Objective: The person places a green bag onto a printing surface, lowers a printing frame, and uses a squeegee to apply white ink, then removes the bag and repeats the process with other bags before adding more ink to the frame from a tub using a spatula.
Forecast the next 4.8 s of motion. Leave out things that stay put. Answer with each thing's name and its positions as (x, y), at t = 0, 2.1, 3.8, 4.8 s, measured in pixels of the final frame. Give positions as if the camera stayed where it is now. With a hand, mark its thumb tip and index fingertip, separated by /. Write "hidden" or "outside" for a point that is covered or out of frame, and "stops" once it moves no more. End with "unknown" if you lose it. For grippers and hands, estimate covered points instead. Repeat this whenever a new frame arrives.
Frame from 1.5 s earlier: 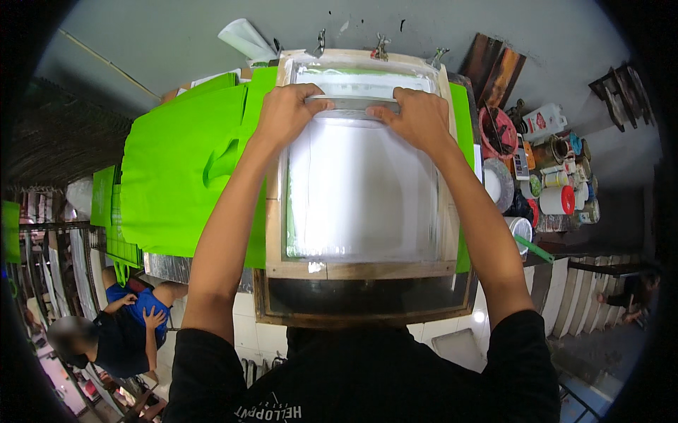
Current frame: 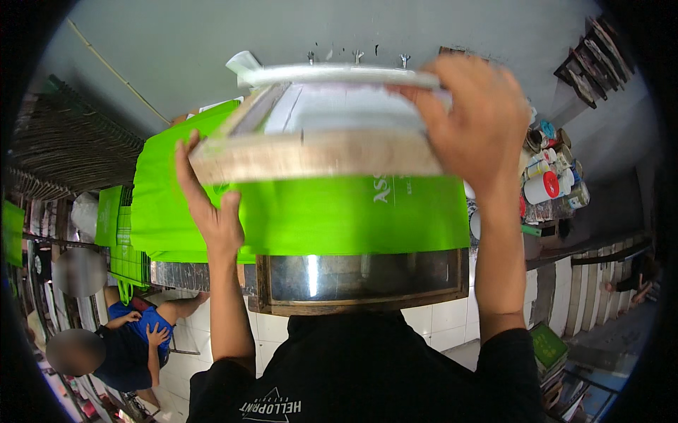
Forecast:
wooden screen printing frame: (334, 127) (360, 19) (358, 17) (352, 163)
metal squeegee: (339, 76) hidden hidden (343, 225)
green tote bag: (164, 196) (287, 200) (334, 173) (257, 178)
left hand: (260, 181)/(192, 146) (379, 273)/(384, 266) (433, 128)/(399, 88) (346, 265)/(350, 274)
right hand: (405, 91)/(433, 83) outside outside (363, 228)/(381, 218)

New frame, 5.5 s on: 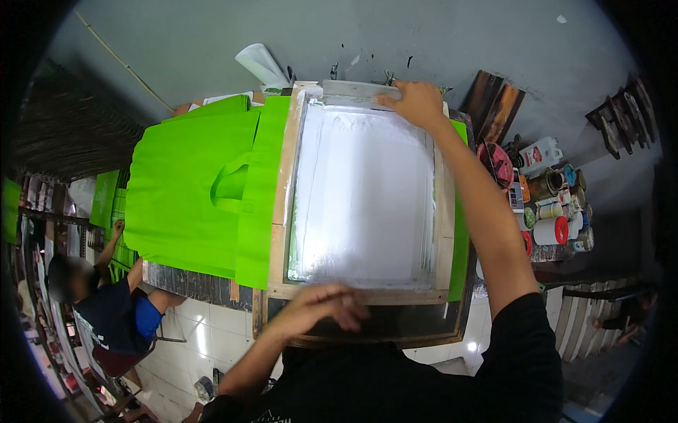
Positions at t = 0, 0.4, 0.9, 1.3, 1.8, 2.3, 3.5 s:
wooden screen printing frame: (366, 192) (366, 192) (366, 192) (366, 192) (374, 189) (379, 48) hidden
metal squeegee: (362, 94) (363, 115) (356, 198) (352, 275) (364, 269) hidden hidden
green tote bag: (262, 196) (262, 196) (262, 196) (262, 196) (262, 196) (354, 205) (119, 245)
left hand: (345, 299)/(362, 295) (343, 120)/(338, 109) (334, 204)/(327, 191) (324, 286)/(322, 268) (298, 296)/(208, 254) (244, 214)/(249, 218) (229, 257)/(234, 242)
right hand: (376, 101)/(397, 89) (370, 132)/(398, 120) (368, 210)/(399, 202) (372, 283)/(393, 276) (425, 276)/(430, 267) outside unknown

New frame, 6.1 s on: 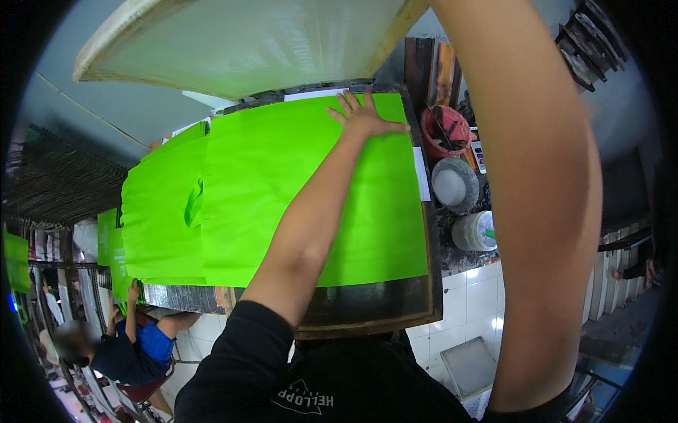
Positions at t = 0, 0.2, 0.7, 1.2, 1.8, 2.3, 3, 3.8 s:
wooden screen printing frame: hidden (275, 63) (307, 184) (308, 183) (306, 188) (306, 188) (306, 188) (263, 170)
metal squeegee: hidden hidden (297, 240) (293, 248) (292, 92) (289, 124) (293, 246) (233, 197)
green tote bag: (307, 190) (218, 207) stops
left hand: (405, 130)/(365, 90) (337, 116)/(330, 98) (303, 286)/(309, 293) (305, 291)/(309, 297) (287, 299)/(305, 297) (269, 131)/(264, 119) (271, 251)/(267, 243) (209, 256)/(131, 225)

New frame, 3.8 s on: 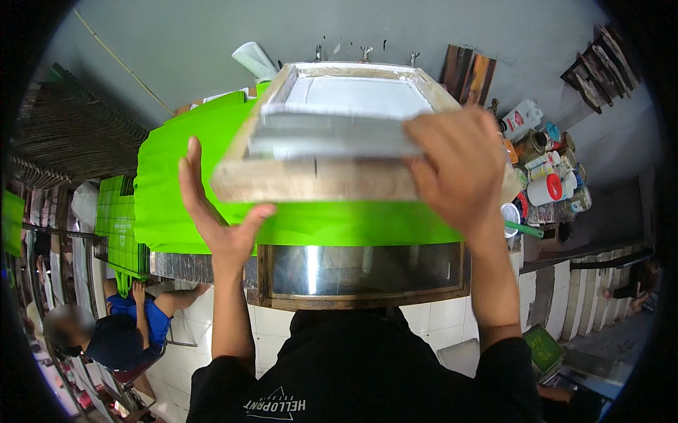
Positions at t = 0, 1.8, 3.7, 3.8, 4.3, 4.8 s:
wooden screen printing frame: (344, 127) hidden hidden hidden hidden (367, 151)
metal squeegee: (339, 135) hidden hidden hidden hidden (353, 187)
green tote bag: (169, 185) (196, 171) (347, 174) (333, 177) (340, 173) (261, 164)
left hand: (278, 202)/(189, 156) (199, 212)/(205, 215) (442, 135)/(418, 83) (439, 128)/(418, 76) (439, 129)/(409, 85) (338, 242)/(345, 244)

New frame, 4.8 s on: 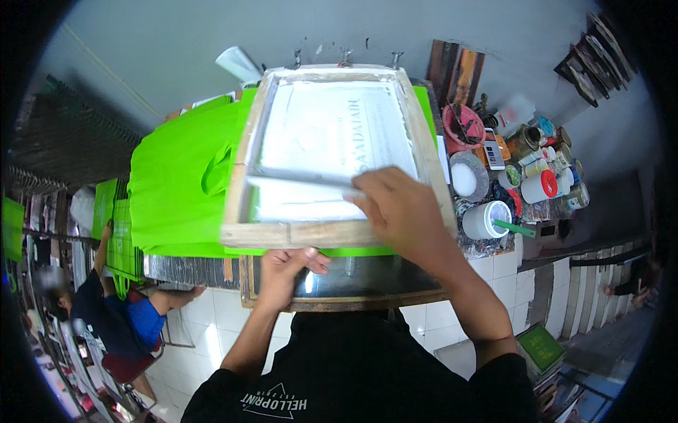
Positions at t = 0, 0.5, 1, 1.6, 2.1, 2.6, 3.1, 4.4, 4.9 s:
wooden screen printing frame: (339, 153) (337, 158) (337, 163) (330, 160) (330, 160) (330, 160) (332, 161) (342, 21) (347, 18)
metal squeegee: (318, 190) (323, 240) (323, 120) (324, 78) (327, 117) (325, 210) (325, 226) hidden hidden
green tote bag: (242, 132) (242, 132) (242, 132) (242, 132) (242, 132) (242, 132) (242, 132) (231, 197) (155, 216)
left hand: (311, 246)/(320, 247) (325, 258)/(327, 269) (322, 268)/(327, 271) (302, 140)/(304, 135) (310, 122)/(303, 117) (304, 213)/(299, 205) (292, 257)/(249, 209) (134, 214)/(133, 211) (238, 245)/(235, 222)
right hand: (354, 198)/(363, 188) (350, 240)/(354, 231) (342, 123)/(349, 117) (333, 87)/(356, 78) (334, 127)/(361, 117) (336, 216)/(364, 208) (356, 236)/(359, 227) outside unknown

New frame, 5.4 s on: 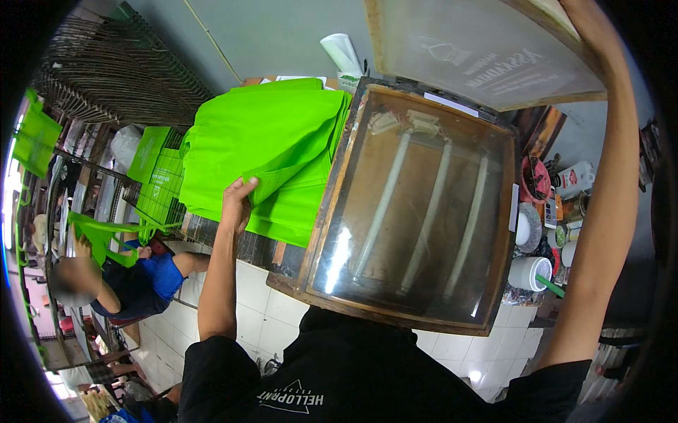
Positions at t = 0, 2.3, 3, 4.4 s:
wooden screen printing frame: (487, 53) (481, 51) (430, 180) (425, 181)
metal squeegee: hidden hidden (412, 227) (431, 100)
green tote bag: (260, 148) (411, 185) (334, 169) (334, 169)
left hand: (252, 177)/(259, 173) (512, 164)/(487, 115) (398, 271)/(394, 286) (420, 105)/(417, 87)
right hand: outside outside (428, 235)/(441, 233) (434, 111)/(456, 107)

